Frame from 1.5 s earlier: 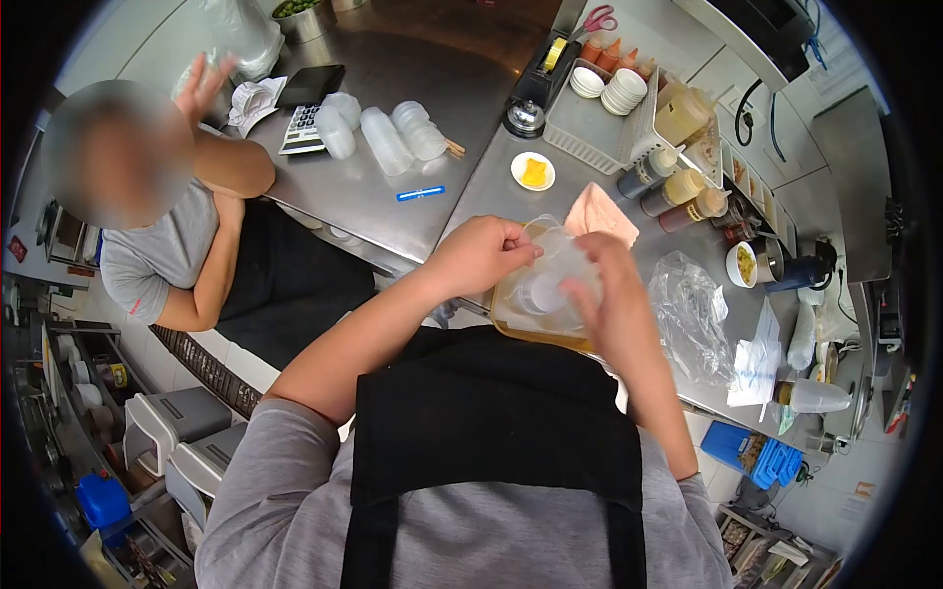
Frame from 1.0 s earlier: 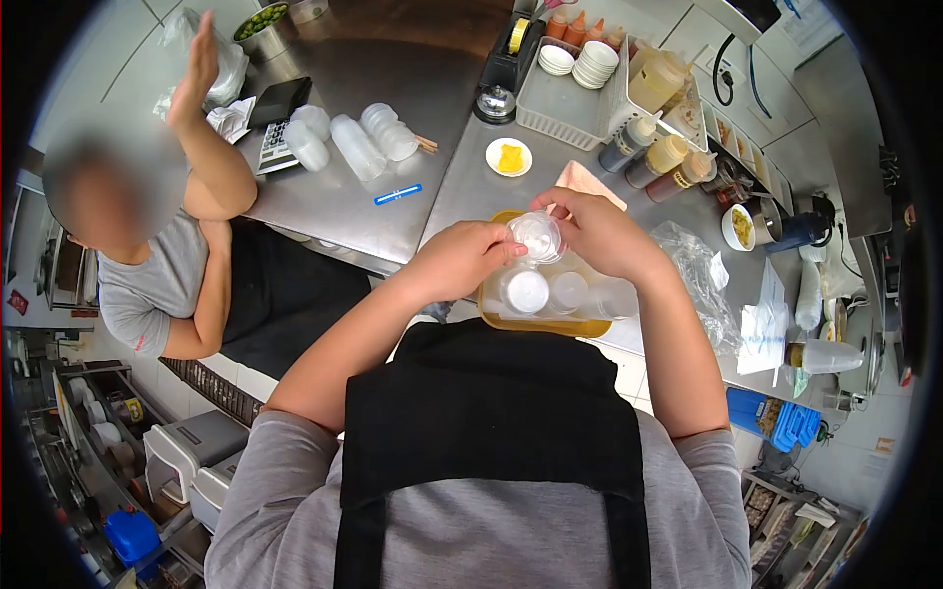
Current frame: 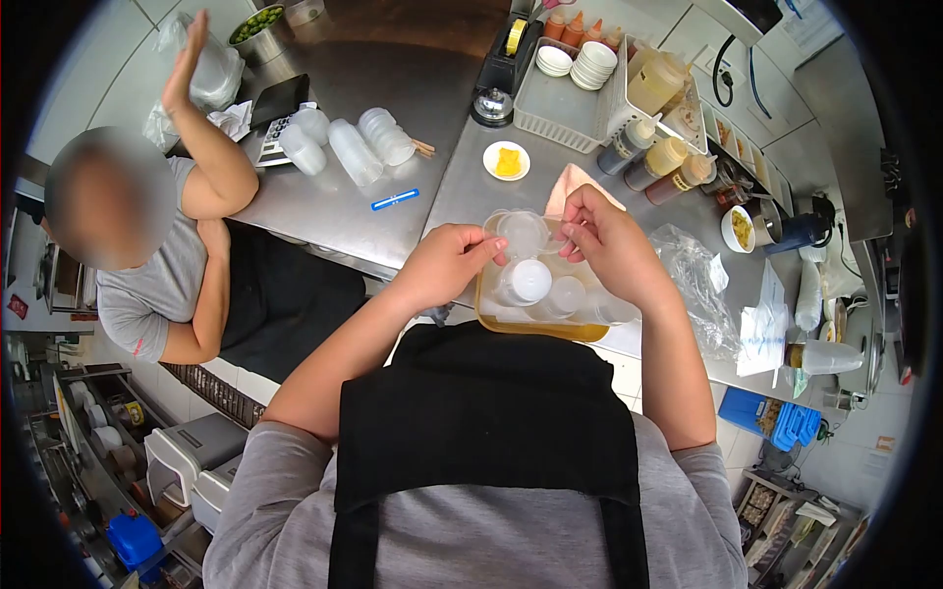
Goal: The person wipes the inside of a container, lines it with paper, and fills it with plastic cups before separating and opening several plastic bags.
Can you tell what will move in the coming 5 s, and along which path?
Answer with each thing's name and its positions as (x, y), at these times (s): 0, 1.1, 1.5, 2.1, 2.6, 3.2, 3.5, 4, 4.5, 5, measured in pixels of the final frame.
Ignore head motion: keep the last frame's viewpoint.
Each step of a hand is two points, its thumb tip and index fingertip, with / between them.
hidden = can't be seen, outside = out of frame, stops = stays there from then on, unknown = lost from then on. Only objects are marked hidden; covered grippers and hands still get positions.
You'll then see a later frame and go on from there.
stack of clear plastic lids: (520, 237) (538, 228) stops
long stack of clear plastic cups: (354, 153) (354, 153) (355, 147) (583, 235) (580, 299) (569, 290) (575, 284) (579, 288) stops
wide stack of clear plastic cups: (386, 137) (386, 137) (387, 129) (651, 210) (628, 267) (626, 274) (641, 297) (642, 310) (639, 298) (639, 298)
short stack of clear plastic cups: (302, 150) (302, 150) (302, 150) (302, 150) (302, 150) (302, 150) (302, 150) (302, 150) (299, 144) (375, 166)
short stack of clear plastic cups: (311, 125) (311, 125) (311, 125) (311, 125) (311, 125) (311, 125) (311, 125) (311, 125) (312, 123) (401, 126)
left hand: (503, 242)/(497, 260) (374, 164)/(350, 124) (362, 159)/(365, 126) (557, 248)/(608, 262) (565, 327)/(598, 254) (588, 312)/(574, 259) (583, 308)/(579, 269) (586, 323)/(585, 281) (325, 143)/(272, 148) (428, 175)/(371, 145)
right hand: (567, 228)/(571, 222) (570, 214)/(580, 187) (627, 300)/(639, 263) (639, 261)/(708, 160) (636, 308)/(622, 239) (640, 309)/(623, 254) (658, 321)/(646, 275) (627, 347)/(632, 296) (622, 312)/(633, 271) (698, 291)/(716, 263)

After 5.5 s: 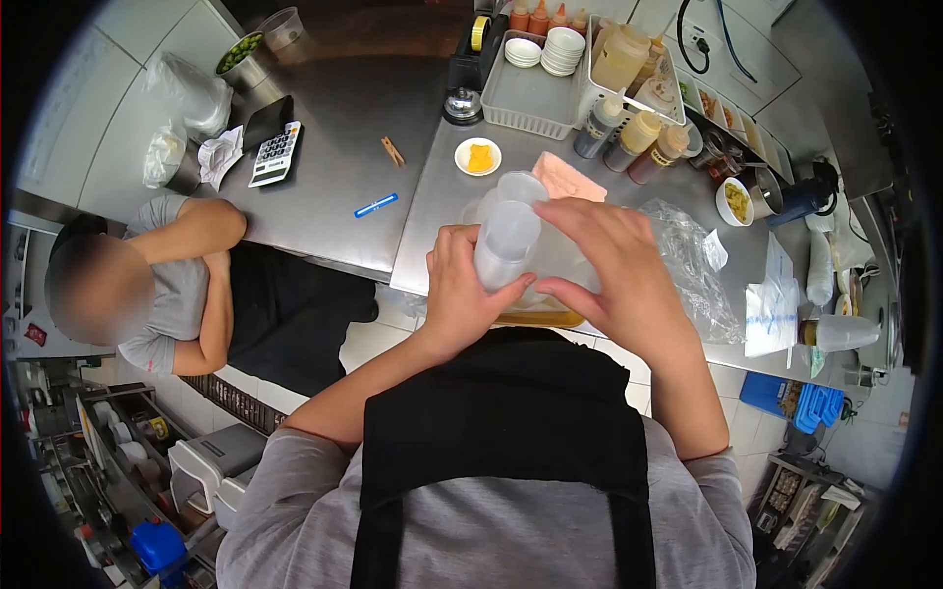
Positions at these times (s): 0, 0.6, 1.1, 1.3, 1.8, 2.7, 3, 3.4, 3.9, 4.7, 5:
yellow plastic tray: (533, 283) (533, 283) (533, 283) (533, 283) (533, 283) (477, 335) (438, 386) (358, 399) (324, 316) (382, 284) (377, 282)
stack of clear plastic lids: (491, 218) (491, 218) (491, 218) (491, 218) (491, 218) (441, 271) (374, 345) (288, 379) (268, 296) hidden hidden
long stack of clear plastic cups: (545, 270) (545, 270) (545, 270) (545, 270) (545, 270) (492, 342) (434, 415) (332, 416) (292, 313) hidden hidden
wide stack of clear plastic cups: (604, 279) (604, 279) (604, 279) (604, 279) (604, 279) (552, 303) (486, 367) (366, 386) (316, 291) hidden hidden
short stack of clear plastic cups: (505, 244) (491, 256) (505, 265) (496, 261) (502, 256) (444, 328) (386, 404) (303, 417) (273, 323) hidden hidden
short stack of clear plastic cups: (519, 196) (566, 241) (562, 256) (549, 253) (556, 252) (503, 294) (425, 369) (315, 395) (282, 302) hidden hidden
crumpled clear plastic wrapper: (693, 268) (693, 268) (693, 268) (693, 268) (681, 270) (592, 358) (549, 413) (555, 401) (575, 468) hidden hidden
left hand: (526, 276)/(488, 228) (525, 283)/(474, 234) (529, 293)/(521, 244) (528, 291)/(538, 257) (433, 250)/(409, 216) (415, 370)/(407, 328) (384, 425)/(372, 388) (326, 428)/(321, 404) (300, 345)/(295, 323) (355, 274)/(358, 265) (369, 271)/(382, 272)
right hand: (552, 284)/(549, 211) (567, 275)/(563, 203) (572, 295)/(573, 231) (570, 298)/(560, 240) (647, 308)/(659, 291) (608, 342)/(605, 332) (573, 372)/(572, 353) (586, 384)/(586, 374) (585, 457)/(587, 457) (544, 535)/(548, 537) (529, 542)/(534, 544)

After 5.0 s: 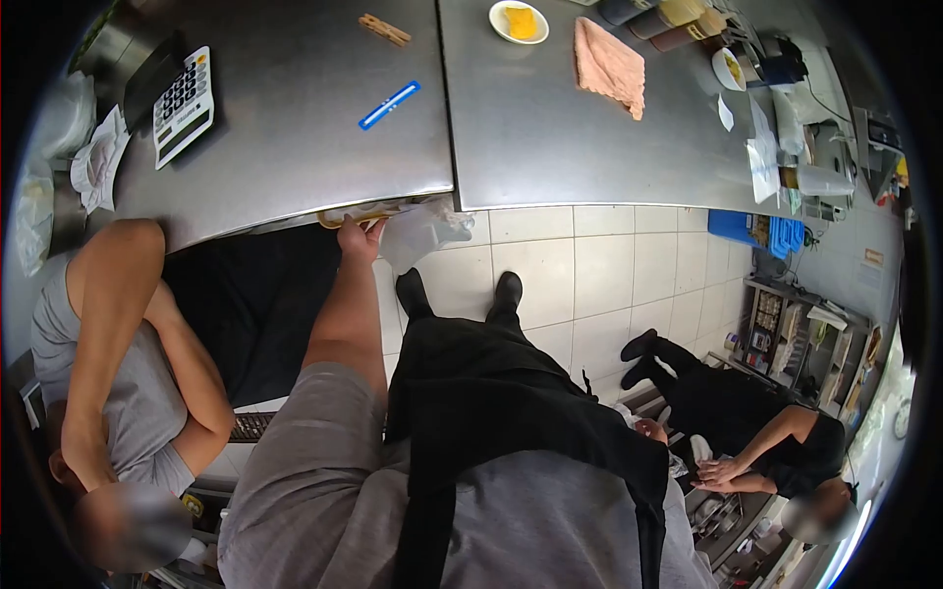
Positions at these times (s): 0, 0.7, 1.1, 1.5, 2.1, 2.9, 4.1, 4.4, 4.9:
crumpled clear plastic wrapper: hidden (676, 306) (686, 309) (670, 349) (678, 465) outside (264, 550) (268, 555) (277, 550)
left hand: (344, 209)/(357, 205) (609, 339)/(615, 300) (729, 286)/(723, 278) (734, 148)/(741, 135) (669, 445)/(678, 454) outside (508, 514)/(530, 514) (480, 482)/(503, 477) (469, 503)/(489, 498)
right hand: (637, 420)/(639, 420) (637, 317)/(637, 306) (677, 324)/(675, 303) (662, 363)/(659, 354) (677, 465)/(675, 455) (512, 584)/outside (269, 537)/(253, 529) (283, 544)/(261, 530) (275, 539)/(272, 532)

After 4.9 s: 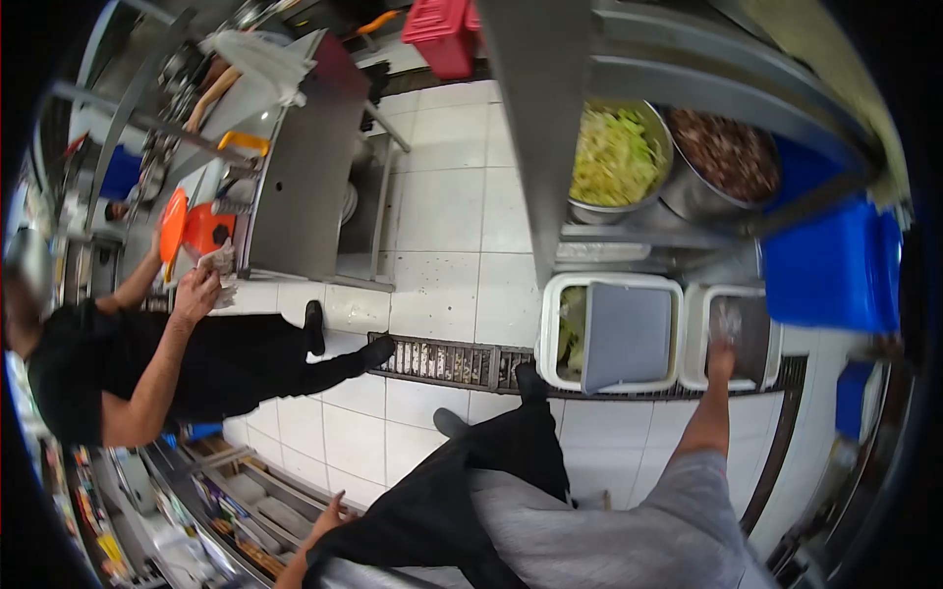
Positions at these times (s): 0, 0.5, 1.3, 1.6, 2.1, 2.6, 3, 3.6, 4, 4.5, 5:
clear plastic bag with blue print: hidden hidden hidden hidden (223, 564) (223, 564) (223, 564) (216, 563) (193, 554) (173, 528) (173, 529)
left hand: (355, 510)/(340, 486) (364, 501)/(348, 484) outside/(308, 587) outside outside (240, 585)/outside outside (207, 558)/(208, 560) (184, 557)/(186, 556) (164, 528)/(168, 536) (168, 535)/(165, 540)
right hand: (714, 338)/(712, 342) (689, 357)/(696, 351) (368, 419)/(366, 407) (341, 448)/(338, 441) (285, 457)/(287, 453) (248, 444)/(251, 442) (213, 442)/(215, 439) (178, 513)/(178, 510) (168, 511)/(166, 511) (165, 529)/(166, 533) (170, 535)/(169, 533)

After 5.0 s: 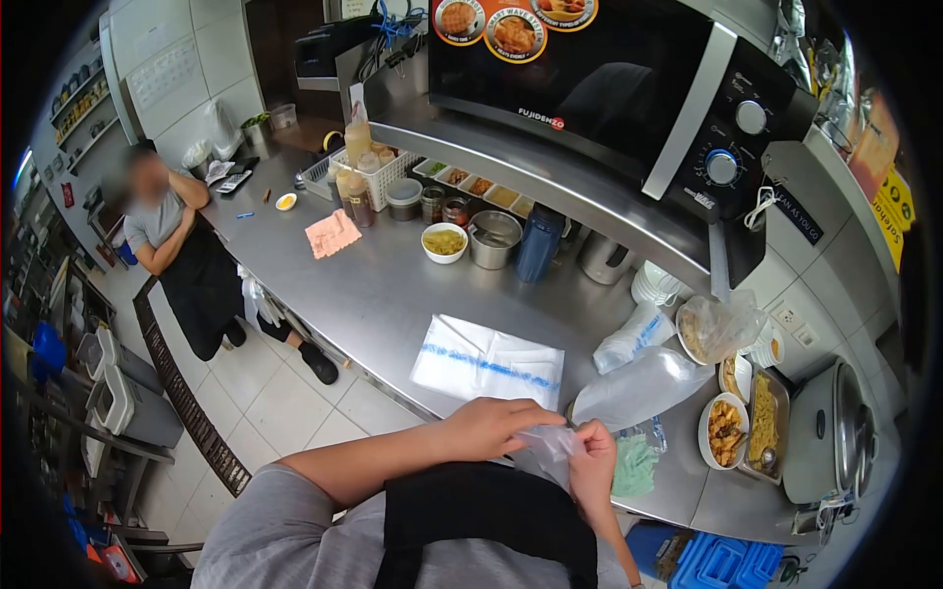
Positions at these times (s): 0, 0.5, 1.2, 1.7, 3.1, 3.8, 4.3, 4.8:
clear plastic bag with blue print: (545, 449) (539, 431) (597, 449) (606, 443) (640, 391) stops
clear plastic bag with blue print: hidden hidden (513, 362) (513, 362) (513, 362) (518, 386) (522, 413) (579, 419)
left hand: (528, 440)/(559, 418) (513, 391)/(534, 385) (600, 446)/(625, 425) (601, 448)/(619, 432) (588, 383)/(592, 389) (493, 400)/(496, 392) (516, 400)/(518, 393) (548, 369)/(549, 373)
right hand: (567, 426)/(564, 435) (583, 433)/(579, 433) (610, 447)/(613, 451) (622, 438)/(622, 449) (622, 395)/(614, 392) (584, 466)/(588, 458) (543, 417)/(545, 413) (617, 463)/(622, 459)

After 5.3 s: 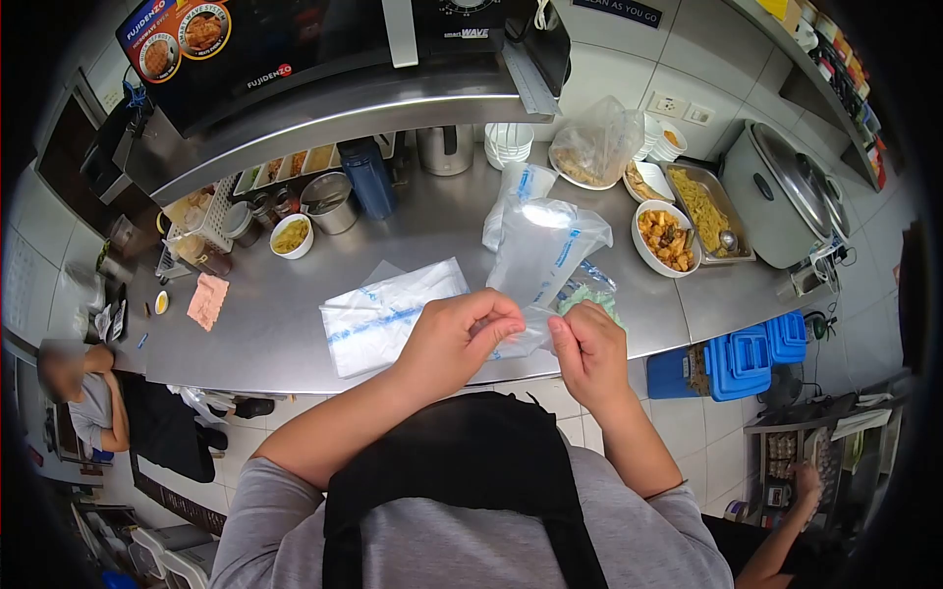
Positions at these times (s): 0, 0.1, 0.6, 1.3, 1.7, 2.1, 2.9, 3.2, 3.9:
clear plastic bag with blue print: (525, 333) (526, 332) (579, 368) (545, 303) (541, 262) (542, 257) (523, 261) stops
clear plastic bag with blue print: (390, 292) (390, 292) (390, 292) (390, 292) (390, 292) (392, 319) (372, 358) (371, 382) (491, 371)
left hand: (520, 320)/(514, 317) (522, 317)/(515, 316) (524, 368)/(521, 379) (512, 193)/(523, 204) (481, 272)/(486, 278) (461, 299)/(456, 284) (413, 335)/(415, 332) (439, 376)/(450, 334) (436, 348)/(417, 316)
right hand: (543, 328)/(551, 327) (550, 321)/(557, 327) (664, 328)/(640, 338) (565, 222)/(562, 223) (530, 270)/(523, 275) (532, 282)/(528, 288) (549, 335)/(567, 300) (504, 316)/(509, 293) (584, 338)/(583, 332)

